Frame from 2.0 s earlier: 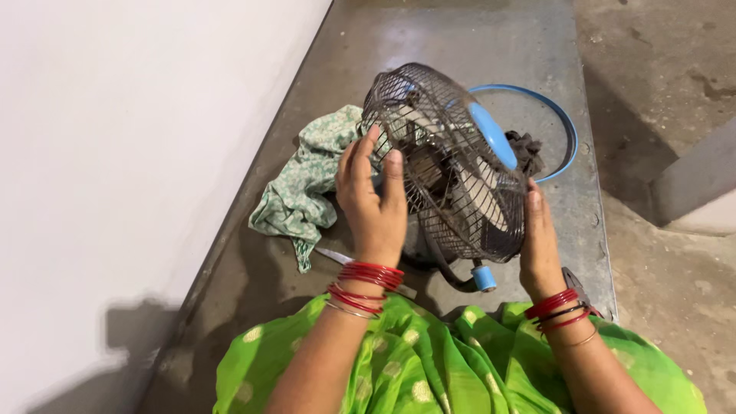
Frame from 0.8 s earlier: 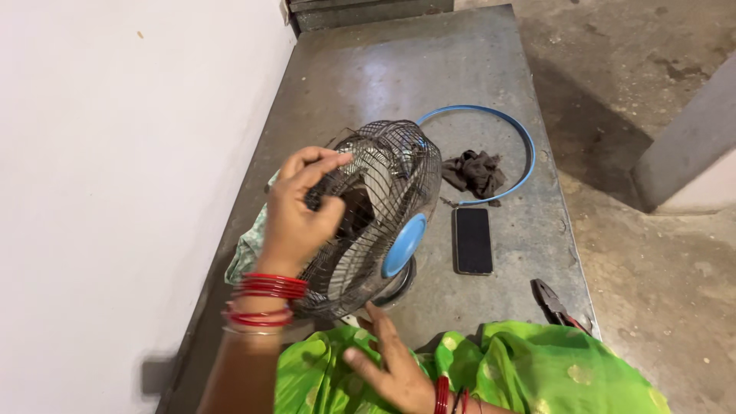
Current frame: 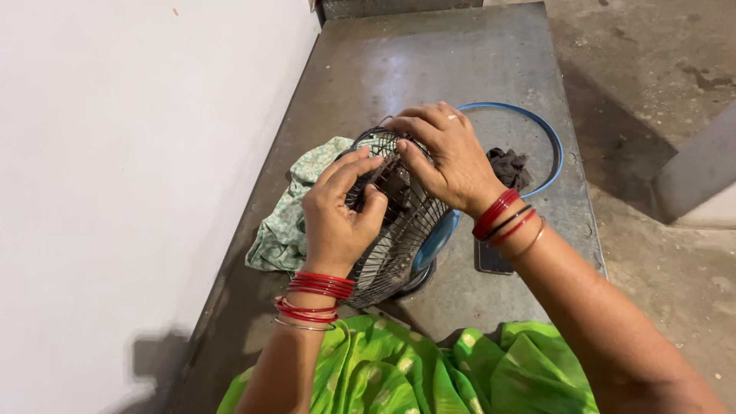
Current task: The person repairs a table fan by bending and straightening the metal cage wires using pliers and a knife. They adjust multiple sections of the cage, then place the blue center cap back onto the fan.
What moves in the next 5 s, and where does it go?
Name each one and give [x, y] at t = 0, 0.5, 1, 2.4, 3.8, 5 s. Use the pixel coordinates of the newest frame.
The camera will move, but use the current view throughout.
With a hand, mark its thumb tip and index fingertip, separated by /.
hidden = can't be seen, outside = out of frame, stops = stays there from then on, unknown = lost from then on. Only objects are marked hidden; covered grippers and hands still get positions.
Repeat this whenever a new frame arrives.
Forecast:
left hand: [369, 189]/[375, 160] [359, 209]/[367, 187] [362, 208]/[365, 199] [385, 199]/[385, 187] [375, 206]/[382, 196] [370, 211]/[365, 193]
right hand: [398, 145]/[388, 122] [415, 199]/[415, 165] [424, 198]/[428, 171] [408, 228]/[416, 177] [410, 224]/[420, 175] [392, 223]/[397, 203]

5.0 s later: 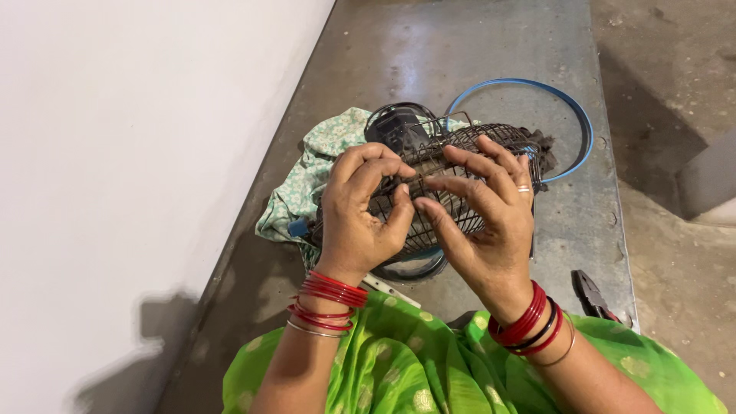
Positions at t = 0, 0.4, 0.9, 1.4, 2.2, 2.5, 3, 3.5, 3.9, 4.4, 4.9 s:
table fan with black wire cage and blue center cap: [416, 195] [415, 203] [411, 203] [414, 202] [418, 198] [423, 202] [422, 202] [428, 203] [421, 203] [425, 199] [435, 201]
left hand: [402, 191]/[400, 171] [396, 195]/[397, 174] [398, 189]/[396, 179] [401, 189]/[401, 178] [388, 164]/[404, 156] [384, 165]/[403, 152] [397, 177]/[403, 151] [404, 178]/[407, 145] [401, 176]/[402, 143] [403, 171]/[403, 139] [404, 179]/[416, 153]
right hand: [425, 206]/[434, 183] [433, 179]/[440, 173] [431, 187]/[435, 177] [433, 197]/[435, 185] [428, 188]/[426, 167] [429, 173]/[428, 160] [436, 175]/[430, 150] [450, 181]/[435, 162] [445, 182]/[434, 175] [463, 174]/[464, 119] [435, 183]/[464, 115]

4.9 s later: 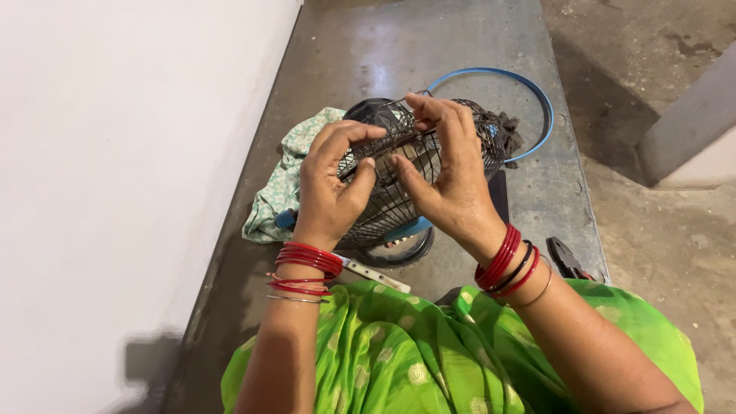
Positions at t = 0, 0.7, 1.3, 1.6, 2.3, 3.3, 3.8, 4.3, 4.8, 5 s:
left hand: [367, 162]/[374, 137] [368, 165]/[382, 145] [375, 151]/[373, 148] [377, 154]/[377, 147] [384, 168]/[386, 160] [388, 146]/[382, 144] [382, 143]/[379, 142] [381, 146]/[380, 143] [375, 151]/[381, 141] [375, 152]/[379, 136]
right hand: [395, 163]/[412, 96] [391, 164]/[420, 100] [389, 169]/[419, 98] [392, 163]/[418, 101] [398, 152]/[410, 126] [398, 176]/[415, 112] [400, 175]/[403, 154] [417, 152]/[418, 147] [451, 127]/[451, 91] [412, 149]/[407, 133]

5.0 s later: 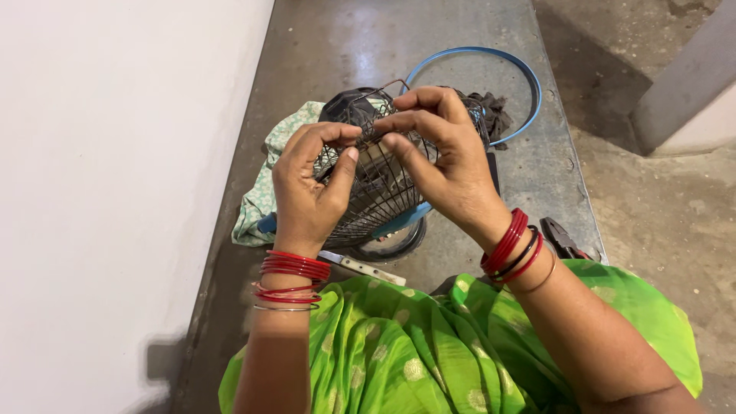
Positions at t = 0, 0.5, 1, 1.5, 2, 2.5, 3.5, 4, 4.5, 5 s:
table fan with black wire cage and blue center cap: [377, 169] [375, 170] [377, 172] [376, 174] [380, 175] [378, 167] [365, 177] [358, 165] [355, 165] [352, 159]
left hand: [351, 150]/[353, 133] [350, 151]/[347, 127] [350, 148]/[353, 129] [349, 149]/[349, 117] [334, 153]/[347, 123] [340, 154]/[330, 130] [275, 103]/[283, 107] [377, 207]/[353, 159] [369, 194]/[344, 146] [390, 211]/[363, 152]
right hand: [389, 144]/[383, 128] [365, 138]/[371, 133] [398, 159]/[387, 123] [397, 162]/[375, 130] [400, 167]/[389, 141] [439, 194]/[442, 165] [472, 175]/[453, 174] [453, 181]/[468, 161] [381, 218]/[403, 149] [376, 179]/[385, 115]

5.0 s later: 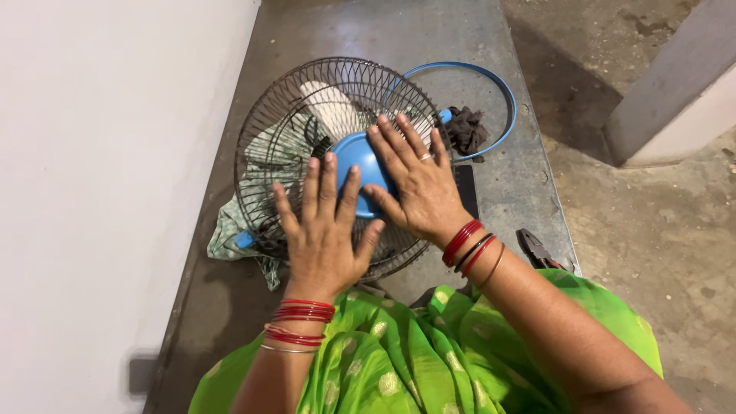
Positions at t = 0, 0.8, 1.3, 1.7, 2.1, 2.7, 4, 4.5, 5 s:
table fan with black wire cage and blue center cap: [343, 170] [339, 172] [343, 165] [345, 169] [352, 173] [338, 163] [328, 166] [326, 166] [319, 169]
left hand: [380, 220]/[353, 163] [386, 278]/[361, 212] [373, 281]/[367, 214] [366, 282]/[355, 201] [372, 268]/[342, 182] [338, 275]/[358, 196] [365, 263]/[358, 199] [377, 255]/[374, 223] [365, 260]/[377, 257]
right hand: [366, 190]/[374, 128] [421, 190]/[451, 148] [374, 263]/[383, 195] [396, 277]/[370, 213] [399, 270]/[402, 193] [401, 249]/[410, 182] [395, 247]/[415, 224] [403, 251]/[412, 246] [403, 252]/[407, 251]

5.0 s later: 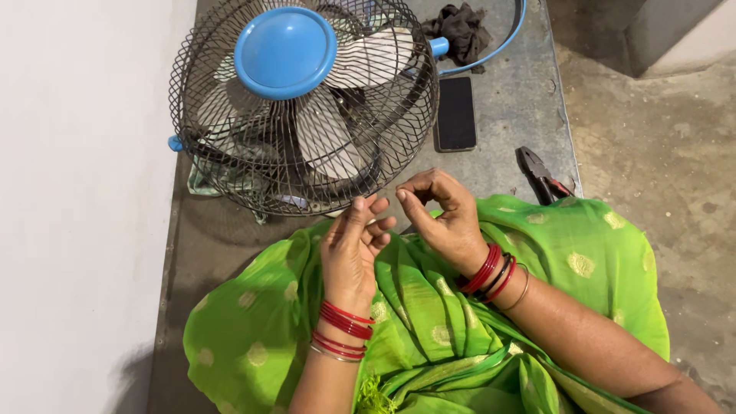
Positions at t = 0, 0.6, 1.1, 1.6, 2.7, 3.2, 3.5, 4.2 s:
left hand: [360, 205]/[373, 201] [367, 201]/[377, 196] [377, 198]/[380, 199] [376, 202]/[379, 197] [376, 203]/[328, 129] [378, 199]/[336, 131] stops
right hand: [403, 196]/[408, 195] [394, 212]/[395, 202] [395, 210]/[401, 203] [398, 199]/[400, 197] [396, 195]/[405, 179] [393, 187]/[416, 166] [393, 185]/[417, 171] [399, 195]/[405, 186]

